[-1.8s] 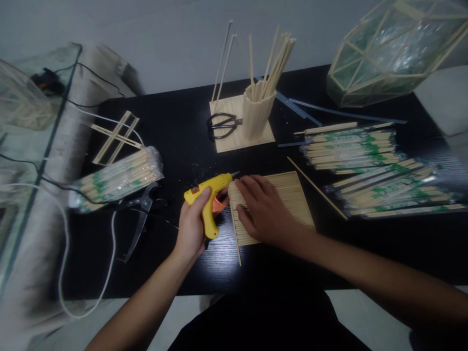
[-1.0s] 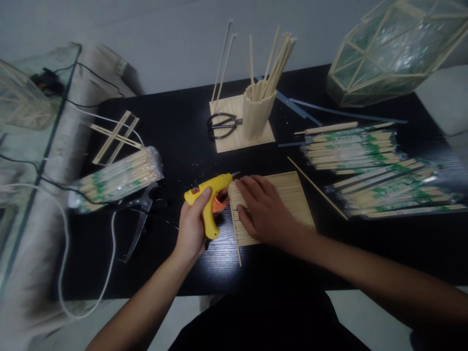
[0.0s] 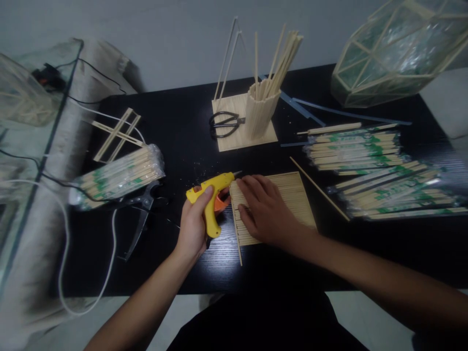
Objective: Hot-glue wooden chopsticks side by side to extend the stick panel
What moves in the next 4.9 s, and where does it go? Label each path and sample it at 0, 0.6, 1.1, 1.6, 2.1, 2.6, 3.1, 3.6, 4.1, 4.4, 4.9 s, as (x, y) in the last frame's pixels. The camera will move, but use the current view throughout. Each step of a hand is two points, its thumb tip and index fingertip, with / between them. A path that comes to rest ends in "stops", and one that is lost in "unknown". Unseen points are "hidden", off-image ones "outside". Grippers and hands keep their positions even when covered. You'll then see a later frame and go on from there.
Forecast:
yellow hot glue gun: (211, 192) (206, 191) (198, 197) (198, 197) (198, 200) (198, 203) (199, 207) (199, 213) (198, 217) (193, 217) (194, 219)
left hand: (215, 183)/(219, 180) (210, 183)/(218, 186) (209, 192)/(195, 192) (210, 190)/(193, 189) (209, 193)/(193, 191) (210, 196)/(193, 195) (209, 202)/(193, 201) (209, 207)/(193, 206) (209, 213)/(195, 211) (204, 212)/(194, 212) (202, 212)/(193, 215)

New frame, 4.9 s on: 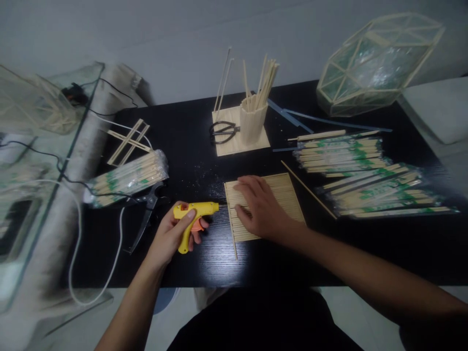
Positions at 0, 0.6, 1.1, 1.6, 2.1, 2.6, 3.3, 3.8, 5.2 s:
right hand: (239, 204)/(232, 191) (241, 206)/(240, 211) (244, 207)/(240, 214) (244, 208)/(240, 214) (237, 203)/(235, 204) (236, 204)/(233, 199) (236, 206)/(230, 201) (235, 210)/(231, 202) (237, 214)/(232, 202)

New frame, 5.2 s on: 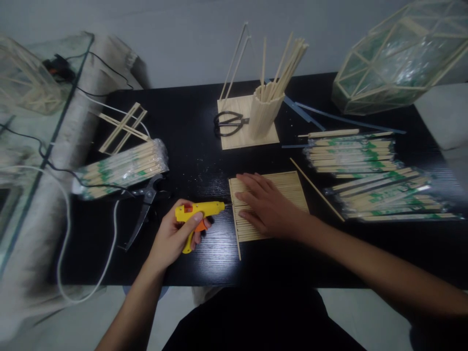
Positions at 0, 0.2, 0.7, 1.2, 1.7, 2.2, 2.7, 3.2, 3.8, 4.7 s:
yellow hot glue gun: (196, 214) (196, 213) (196, 215) (199, 216) (199, 216) (198, 217) (186, 214) (193, 215) (201, 218) (198, 223)
left hand: (203, 212)/(196, 212) (203, 212)/(196, 212) (207, 214)/(200, 217) (208, 213)/(200, 219) (208, 212)/(198, 219) (208, 213)/(201, 218) (199, 210)/(198, 223) (206, 214)/(208, 226) (212, 217)/(211, 234) (209, 222)/(206, 241)
right hand: (242, 212)/(236, 200) (241, 209)/(237, 200) (242, 207)/(238, 201) (242, 205)/(238, 202) (248, 199)/(236, 198) (241, 205)/(236, 197) (260, 187)/(243, 179) (258, 199)/(250, 185) (250, 209)/(242, 191) (250, 236)/(246, 229)

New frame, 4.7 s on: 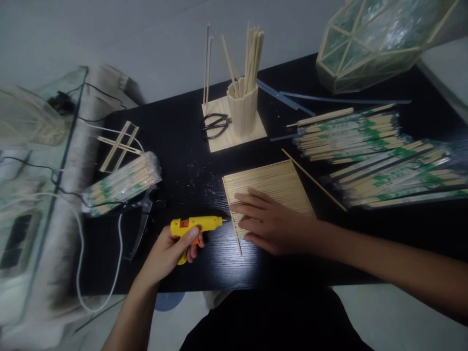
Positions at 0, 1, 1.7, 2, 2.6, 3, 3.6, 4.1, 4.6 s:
right hand: (246, 236)/(243, 230) (244, 237)/(234, 224) (243, 235)/(238, 227) (243, 235)/(235, 226) (241, 234)/(236, 226) (241, 235)/(237, 227) stops

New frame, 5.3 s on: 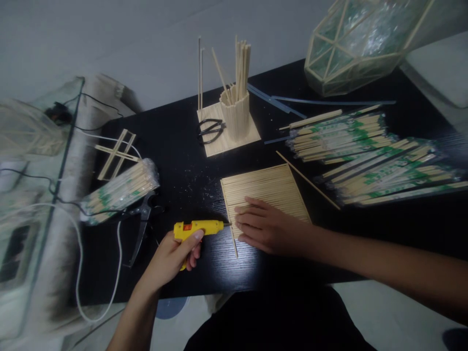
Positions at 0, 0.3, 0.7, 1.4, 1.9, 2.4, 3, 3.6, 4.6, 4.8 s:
left hand: (203, 230)/(197, 256) (204, 233)/(198, 259) (201, 231)/(203, 252) (206, 220)/(201, 238) (207, 227)/(200, 238) (205, 227)/(196, 238) (204, 234)/(194, 239) stops

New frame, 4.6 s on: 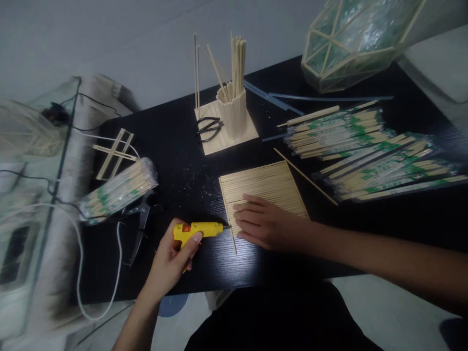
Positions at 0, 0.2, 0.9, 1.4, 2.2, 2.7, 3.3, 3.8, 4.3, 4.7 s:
yellow hot glue gun: (193, 234) (192, 234) (195, 235) (193, 226) (190, 214) (185, 217) stops
left hand: (202, 231)/(189, 236) (201, 230)/(191, 236) (204, 229)/(192, 236) (201, 221)/(193, 228) (196, 209)/(187, 215) (191, 215)/(180, 219) (191, 215)/(180, 218) (192, 216)/(182, 219) (192, 215)/(183, 218) (193, 215)/(186, 218)
right hand: (239, 234)/(238, 229) (238, 235)/(238, 228) (238, 234)/(239, 228) (238, 234)/(237, 228) (238, 235)/(238, 229) (239, 234)/(239, 229) (237, 233)/(240, 228) (236, 233)/(227, 216) stops

